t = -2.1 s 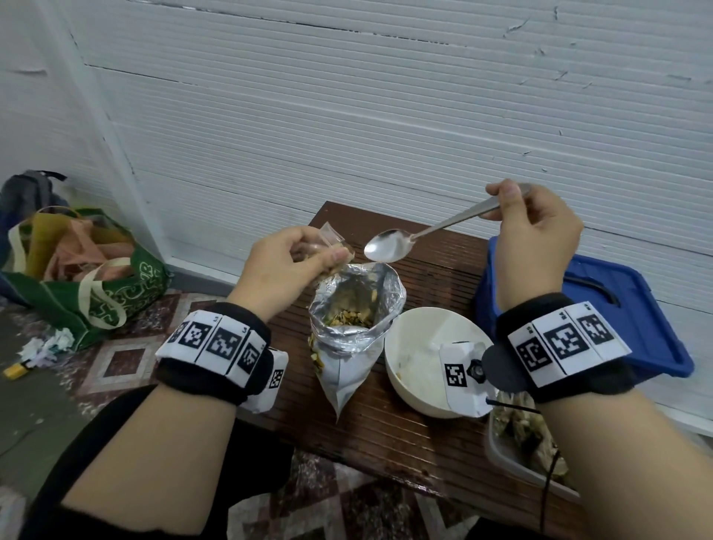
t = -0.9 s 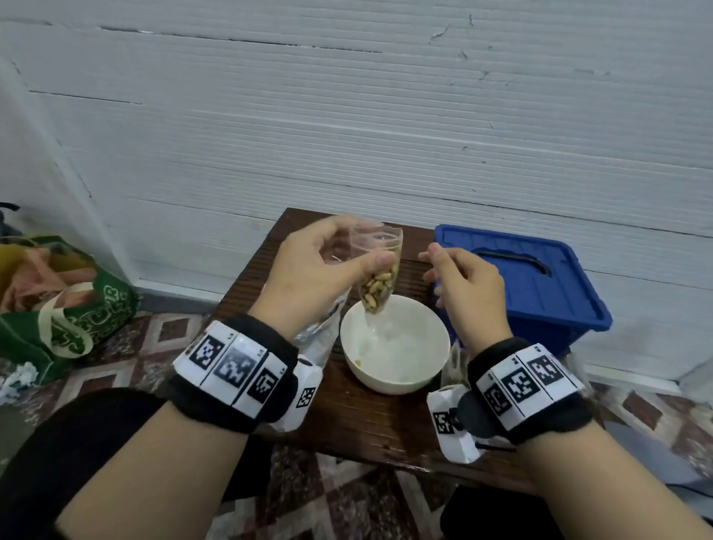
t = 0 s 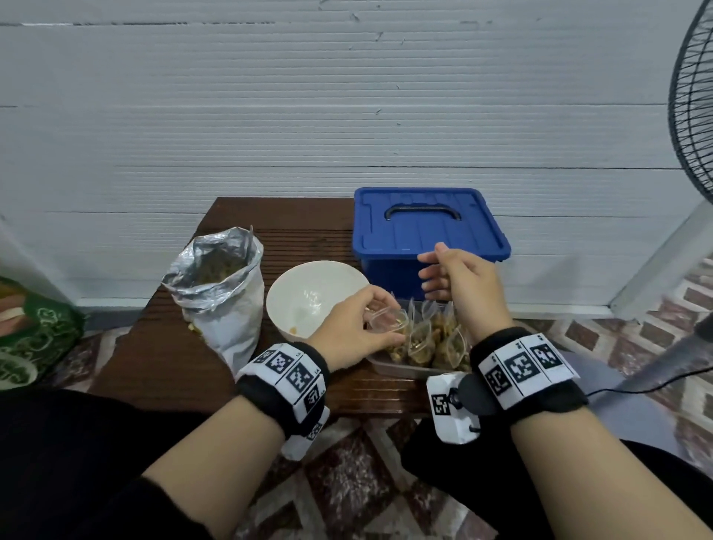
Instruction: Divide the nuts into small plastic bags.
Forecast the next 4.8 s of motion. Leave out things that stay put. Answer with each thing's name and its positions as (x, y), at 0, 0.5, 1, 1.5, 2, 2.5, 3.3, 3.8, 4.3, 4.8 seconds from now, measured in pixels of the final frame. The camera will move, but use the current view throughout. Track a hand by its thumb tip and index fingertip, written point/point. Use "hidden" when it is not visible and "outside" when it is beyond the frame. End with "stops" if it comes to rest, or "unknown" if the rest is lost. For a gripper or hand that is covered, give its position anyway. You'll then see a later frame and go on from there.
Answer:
small clear plastic bag: hidden hidden hidden hidden hidden (338, 256) (365, 263) (376, 283) (365, 276) (251, 215)
left hand: (406, 340)/(398, 311) (415, 365)/(403, 317) (404, 331)/(387, 314) (347, 324)/(334, 299) (344, 297)/(337, 299) (327, 257)/(337, 263) (340, 258)/(326, 246) (391, 313)/(383, 255) (382, 293)/(373, 264) (283, 236)/(267, 197)
right hand: (438, 246)/(418, 263) (445, 250)/(424, 264) (434, 245)/(413, 258) (412, 241)/(393, 254) (403, 241)/(384, 256) (379, 262)/(372, 273) (390, 275)/(389, 265) (380, 273)/(380, 276) (384, 270)/(380, 273) (317, 233)/(314, 244)

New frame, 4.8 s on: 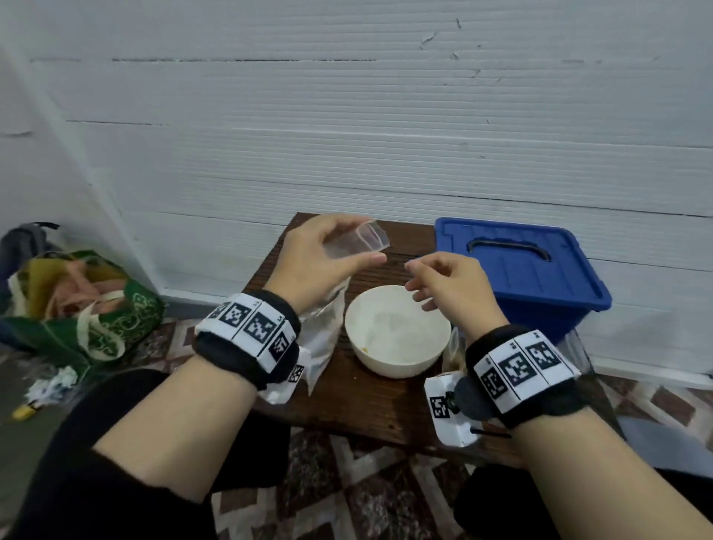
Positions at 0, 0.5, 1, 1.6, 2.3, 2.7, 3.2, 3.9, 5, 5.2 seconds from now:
metal spoon: (337, 263) (329, 271) (320, 278) (346, 268) (348, 235) (329, 213) (347, 233) (325, 277) (357, 234) (348, 236)
small clear plastic bag: (356, 241) (271, 242) (282, 253) (266, 250) (291, 263) (287, 241) (264, 241) (272, 248) (289, 264) (296, 265)
left hand: (384, 263)/(372, 225) (299, 254)/(281, 236) (305, 266)/(294, 244) (292, 265)/(281, 239) (319, 280)/(310, 249) (307, 250)/(299, 241) (282, 235)/(282, 238) (291, 247)/(294, 248) (312, 280)/(306, 255) (320, 279)/(312, 253)
right hand: (412, 262)/(406, 273) (331, 251)/(335, 254) (320, 266)/(318, 273) (388, 225)/(373, 239) (392, 191)/(372, 211) (370, 172)/(353, 177) (388, 191)/(373, 198) (333, 257)/(320, 269) (404, 190)/(383, 206) (388, 191)/(371, 208)

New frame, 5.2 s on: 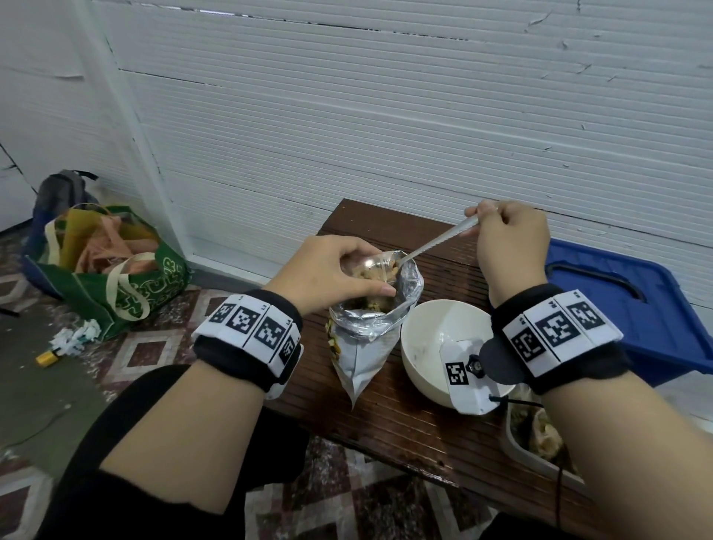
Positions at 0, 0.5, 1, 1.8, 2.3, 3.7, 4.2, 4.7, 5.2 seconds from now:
metal spoon: (427, 246) (438, 209) (403, 271) (422, 277) (441, 237) (411, 277) (416, 272) stops
small clear plastic bag: (369, 273) (358, 245) (347, 252) (346, 248) (356, 266) (348, 246) (365, 244) (463, 275) (525, 376)
left hand: (397, 295)/(387, 261) (376, 250)/(362, 242) (366, 248)/(358, 247) (369, 254)/(360, 246) (381, 283)/(371, 254) (375, 240)/(363, 230) (386, 225)/(392, 212) (492, 286)/(483, 239) (554, 372)/(542, 347)
right hand: (489, 202)/(462, 219) (519, 170)/(495, 174) (413, 247)/(400, 249) (484, 233)/(462, 244) (514, 188)/(486, 204) (436, 236)/(428, 244) (433, 220)/(429, 236) (496, 246)/(495, 269) (606, 293)/(586, 315)

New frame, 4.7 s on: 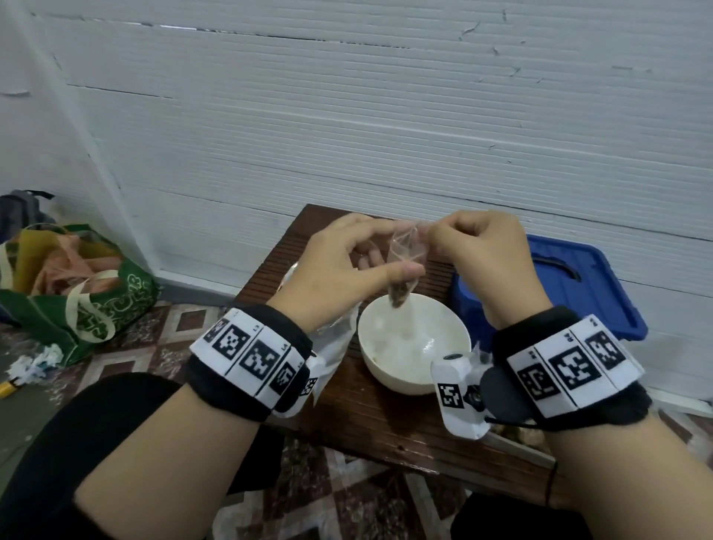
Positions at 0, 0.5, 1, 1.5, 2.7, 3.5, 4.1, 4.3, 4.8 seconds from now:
small clear plastic bag: (404, 265) (472, 356) (488, 383) (472, 393) (470, 394) hidden hidden hidden hidden
small clear plastic bag: hidden hidden hidden hidden hidden (452, 301) (459, 326) (466, 330) (452, 321)
left hand: (419, 270)/(412, 229) (489, 347)/(479, 326) (495, 376)/(493, 363) (484, 407)/(483, 388) (430, 345)/(423, 350) (429, 282)/(435, 293) (484, 373)/(471, 283) (497, 379)/(490, 305) (481, 354)/(467, 306)
right hand: (426, 235)/(424, 255) (531, 272)/(516, 294) (539, 297)/(524, 313) (530, 301)/(519, 314) (492, 302)/(482, 316) (468, 321)/(466, 321) (473, 316)/(480, 287) (463, 316)/(474, 285) (474, 324)/(473, 289)

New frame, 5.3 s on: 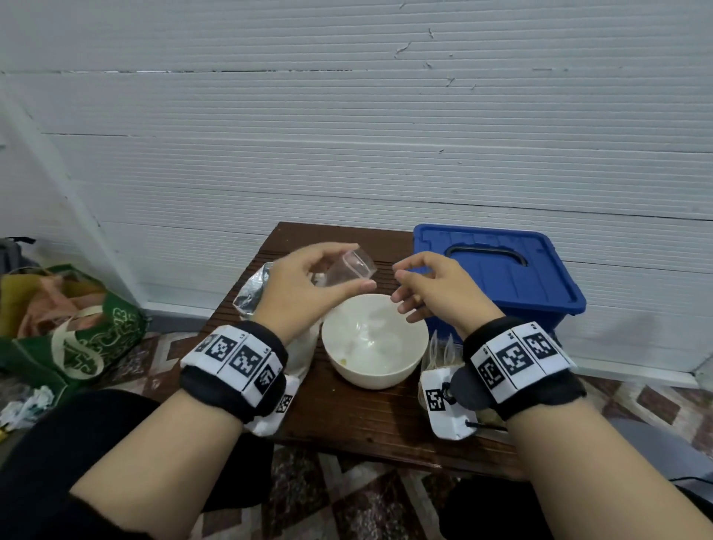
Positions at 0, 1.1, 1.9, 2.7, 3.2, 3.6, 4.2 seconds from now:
metal spoon: hidden (307, 281) (331, 277) (320, 253) (314, 216) (305, 257) (310, 288)
small clear plastic bag: (349, 268) (261, 275) (253, 267) (270, 280) (254, 251) (254, 255) (257, 258)
left hand: (376, 290)/(361, 252) (285, 288)/(274, 265) (275, 275)/(273, 259) (295, 295)/(287, 269) (272, 258)/(266, 252) (266, 259)/(267, 257) (273, 261)/(271, 258)
right hand: (397, 274)/(393, 273) (314, 263)/(306, 264) (380, 241)/(364, 250) (366, 214)/(352, 218) (364, 184)/(349, 183) (333, 221)/(322, 220) (322, 262)/(313, 271)

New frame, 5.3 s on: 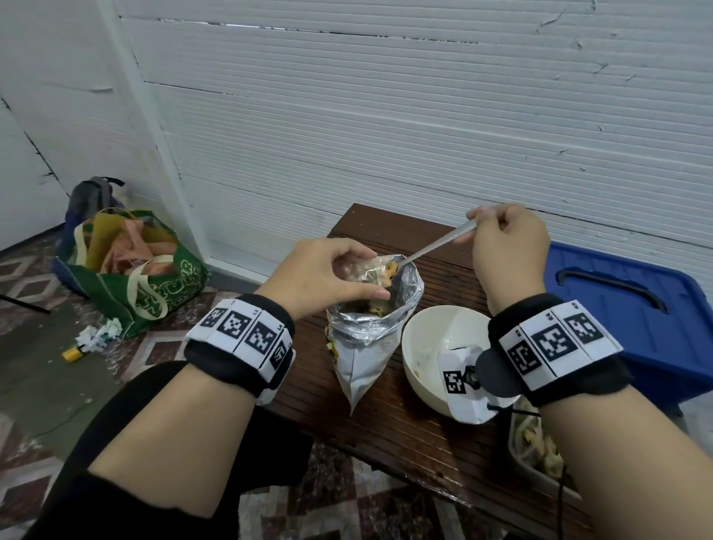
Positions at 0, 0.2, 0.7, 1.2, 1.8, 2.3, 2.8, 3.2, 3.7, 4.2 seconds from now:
metal spoon: (426, 249) (410, 245) (449, 221) (392, 292) (413, 285) (443, 244) (407, 230) (454, 207) (405, 286) (416, 285)
small clear plastic bag: (367, 274) (364, 275) (343, 253) (351, 256) (348, 252) (354, 268) (359, 267) (342, 253) (344, 251) (384, 257)
left hand: (391, 298)/(380, 261) (395, 295)/(383, 266) (362, 246)/(353, 247) (376, 246)/(365, 252) (369, 246)/(360, 249) (378, 286)/(369, 256) (394, 284)/(381, 254) (367, 244)/(351, 234) (369, 240)/(354, 222) (400, 233)/(399, 213)
right hand: (487, 211)/(465, 215) (463, 202)/(445, 205) (536, 179)/(515, 184) (392, 275)/(385, 277) (475, 243)/(457, 247) (523, 203)/(495, 206) (461, 183)/(443, 188) (541, 164)/(521, 165) (427, 254)/(421, 261) (453, 225)/(441, 242)

